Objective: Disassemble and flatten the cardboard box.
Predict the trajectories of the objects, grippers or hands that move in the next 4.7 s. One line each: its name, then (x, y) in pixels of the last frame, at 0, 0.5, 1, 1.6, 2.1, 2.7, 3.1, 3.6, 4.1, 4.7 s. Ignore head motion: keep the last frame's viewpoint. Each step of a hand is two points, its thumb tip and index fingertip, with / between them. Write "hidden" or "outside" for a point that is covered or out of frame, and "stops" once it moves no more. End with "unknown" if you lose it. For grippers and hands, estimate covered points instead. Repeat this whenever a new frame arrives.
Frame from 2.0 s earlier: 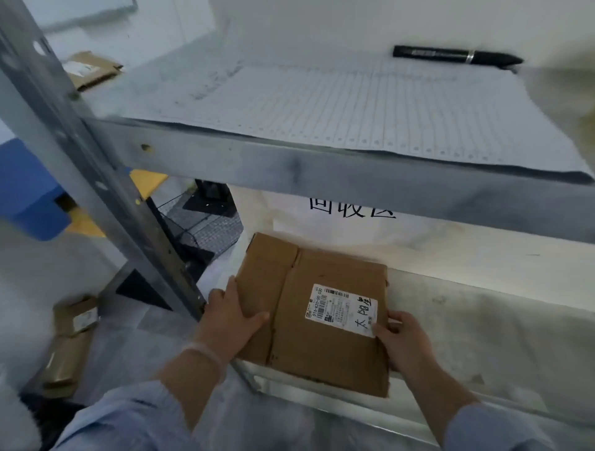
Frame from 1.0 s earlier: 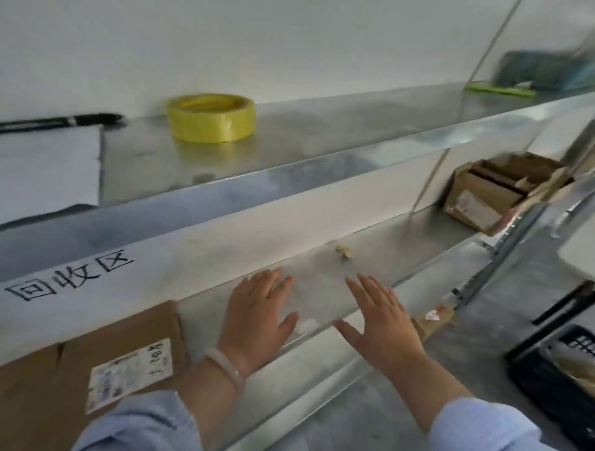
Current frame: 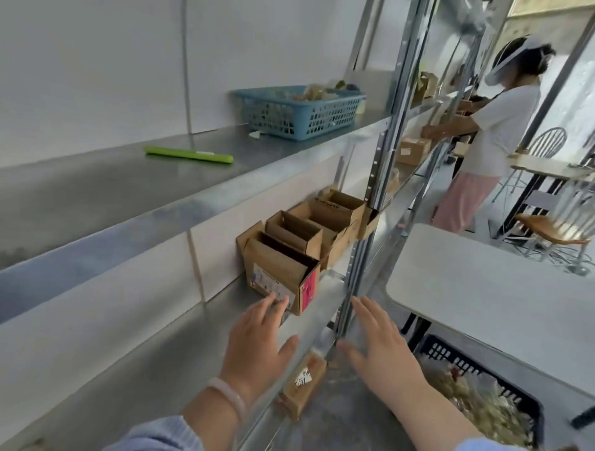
small cardboard box with pink sticker: (279, 272) (282, 266) (266, 277) (242, 291) (226, 299) (223, 316) stops
left hand: (298, 332)/(286, 295) (302, 272)/(276, 252) (288, 265)/(258, 261) (274, 312)/(251, 307) (208, 325)/(175, 337) (203, 345)/(206, 345) (198, 352)/(204, 356) (208, 361)/(215, 356) (196, 346)/(203, 343) (200, 329)/(199, 335)
right hand: (338, 335)/(354, 290) (328, 267)/(322, 255) (302, 280)/(287, 272) (281, 290)/(271, 258) (269, 294)/(247, 268) (249, 317)/(224, 296) stops

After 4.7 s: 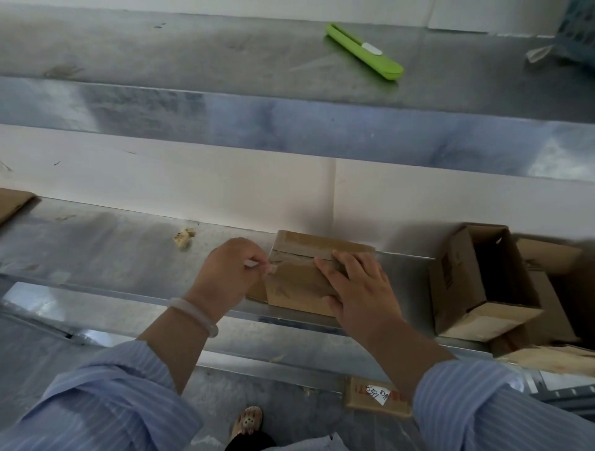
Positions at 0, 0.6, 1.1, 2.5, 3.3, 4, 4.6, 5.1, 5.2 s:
small cardboard box with pink sticker: (318, 274) (317, 274) (318, 275) (313, 279) (315, 283) (309, 278) stops
small crumpled piece of packing tape: (260, 264) (268, 259) (267, 259) (259, 233) hidden hidden hidden hidden hidden
left hand: (273, 265)/(267, 268) (268, 253)/(274, 257) (263, 257)/(266, 259) (254, 240)/(258, 240) (267, 247)/(268, 247) (263, 241)/(270, 240) (271, 248)/(271, 248) (267, 245)/(273, 248) (269, 248)/(280, 248)
right hand: (327, 299)/(323, 260) (326, 299)/(322, 259) (328, 300)/(322, 261) (330, 305)/(320, 268) (317, 300)/(320, 266) (308, 295)/(316, 255) stops

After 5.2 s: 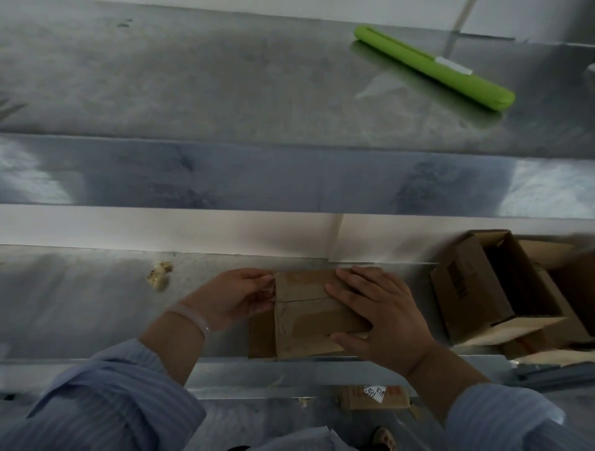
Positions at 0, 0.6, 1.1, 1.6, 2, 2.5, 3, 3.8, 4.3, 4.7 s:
small cardboard box with pink sticker: (322, 314) (322, 314) (319, 308) (321, 309) (324, 297) (327, 298) (328, 298) (322, 298) (322, 304) (321, 314)
left hand: (271, 279)/(283, 278) (252, 280)/(251, 275) (204, 266)/(199, 254) (237, 254)/(237, 227) (357, 312)/(354, 275) (360, 310)/(356, 274) (362, 312)/(360, 273) (357, 312)/(357, 274) (350, 318)/(357, 284) (331, 309)/(347, 296)
right hand: (330, 333)/(329, 283) (329, 332)/(328, 281) (335, 321)/(333, 285) (353, 313)/(339, 285) (372, 322)/(370, 305) (364, 322)/(377, 316) (376, 319)/(378, 315) (373, 324)/(372, 326) (381, 308)/(374, 302) (367, 301)/(360, 293)

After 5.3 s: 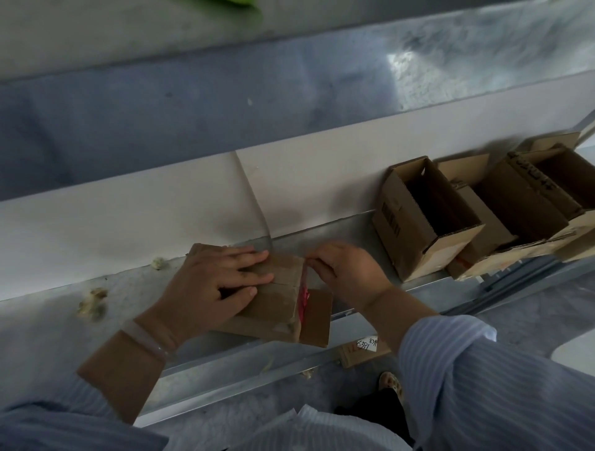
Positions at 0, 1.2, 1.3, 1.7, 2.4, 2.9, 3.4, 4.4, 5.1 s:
left hand: (254, 283)/(273, 270) (253, 281)/(261, 250) (253, 281)/(261, 250) (255, 278)/(262, 247) (257, 277)/(262, 246) (256, 275)/(263, 245) (258, 273)/(263, 245) (248, 275)/(259, 251) (260, 256)/(260, 235)
right hand: (307, 259)/(304, 259) (302, 269)/(301, 260) (302, 268)/(301, 260) (305, 264)/(306, 267) (304, 269)/(300, 261) (307, 262)/(306, 260) (307, 266)/(291, 262) (304, 274)/(298, 274) (313, 252)/(301, 247)

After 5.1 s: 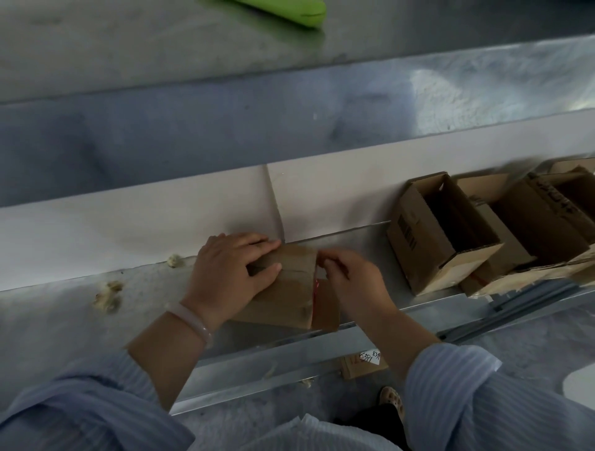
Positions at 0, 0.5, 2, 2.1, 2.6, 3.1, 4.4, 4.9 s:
small cardboard box with pink sticker: (270, 285) (260, 265) (259, 266) (259, 265) (259, 266) (258, 268) (282, 274) (269, 283)
left hand: (278, 260)/(278, 240) (269, 237)/(259, 219) (271, 239)/(262, 222) (271, 238)/(262, 222) (271, 240)/(263, 222) (284, 250)/(264, 220) (260, 288)/(242, 229) (253, 298)/(240, 247)
right hand: (328, 260)/(317, 254) (306, 272)/(317, 259) (312, 254)/(310, 259) (314, 253)/(310, 260) (317, 262)/(314, 263) (321, 267)/(314, 268) (291, 272)/(305, 234) (280, 297)/(289, 249)

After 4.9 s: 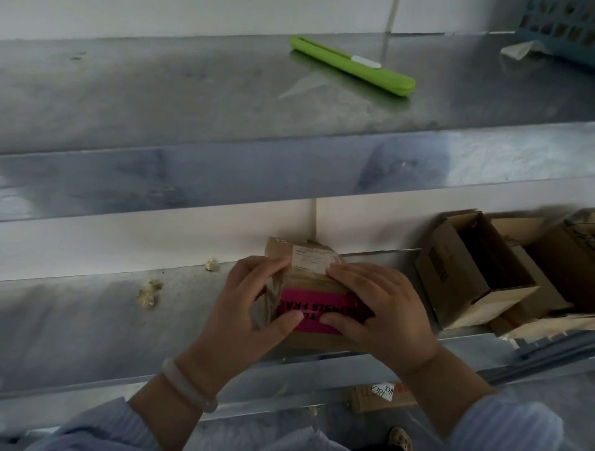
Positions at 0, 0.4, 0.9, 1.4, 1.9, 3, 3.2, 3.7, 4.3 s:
small cardboard box with pink sticker: (311, 298) (301, 293) (299, 293) (298, 293) (294, 292) (298, 296) (295, 299) stops
left hand: (297, 309)/(288, 260) (279, 346)/(275, 312) (283, 322)/(285, 315) (277, 318)/(273, 322) (242, 315)/(248, 322) (314, 283)/(321, 289) (301, 268)/(306, 273) (339, 291)/(342, 281) (336, 295)/(338, 298)
right hand: (321, 311)/(331, 268) (308, 343)/(302, 315) (308, 341)/(301, 312) (307, 341)/(301, 312) (307, 333)/(303, 305) (318, 341)/(346, 265) stops

